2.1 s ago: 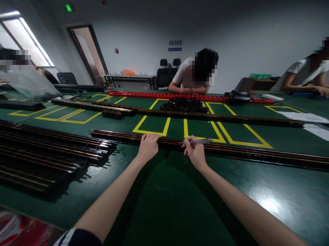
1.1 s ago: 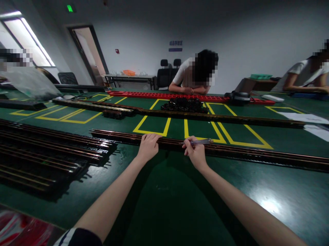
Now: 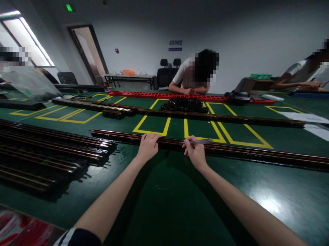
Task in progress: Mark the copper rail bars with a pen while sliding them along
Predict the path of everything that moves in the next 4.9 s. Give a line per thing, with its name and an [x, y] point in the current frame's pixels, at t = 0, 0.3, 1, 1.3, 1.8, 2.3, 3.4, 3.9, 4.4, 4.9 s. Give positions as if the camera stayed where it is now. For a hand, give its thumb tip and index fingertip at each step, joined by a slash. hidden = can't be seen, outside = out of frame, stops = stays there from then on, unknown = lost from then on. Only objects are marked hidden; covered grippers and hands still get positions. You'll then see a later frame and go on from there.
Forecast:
long black track with copper rail bars: [211, 148] [211, 148] [211, 148] [211, 148] [211, 148] [211, 149] [211, 148] [204, 147] stops
left hand: [155, 142]/[161, 137] [155, 142]/[162, 138] [155, 142]/[162, 138] [154, 142]/[162, 138] [155, 142]/[162, 137] [163, 144]/[163, 137] [164, 143]/[165, 138] [156, 143]/[165, 138] stops

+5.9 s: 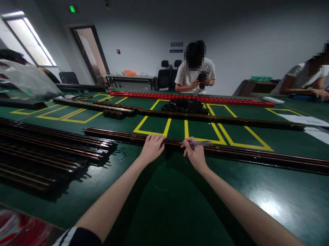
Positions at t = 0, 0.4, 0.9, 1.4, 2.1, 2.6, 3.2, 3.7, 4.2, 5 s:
long black track with copper rail bars: [202, 148] [197, 147] [196, 147] [195, 146] [195, 146] [188, 146] [185, 145] [185, 145] [184, 146] [177, 144]
left hand: [163, 143]/[166, 138] [157, 143]/[165, 138] [155, 144]/[166, 138] [163, 143]/[165, 137] [163, 144]/[166, 138] [159, 144]/[168, 139] [155, 143]/[166, 140] [162, 144]/[166, 140] [162, 143]/[166, 139] [156, 143]/[166, 139]

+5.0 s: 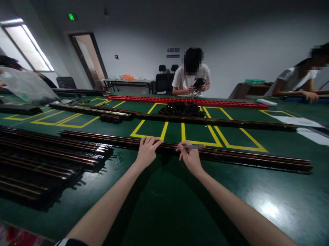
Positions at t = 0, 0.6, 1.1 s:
left hand: [152, 147]/[163, 142] [154, 147]/[162, 141] [159, 148]/[162, 143]

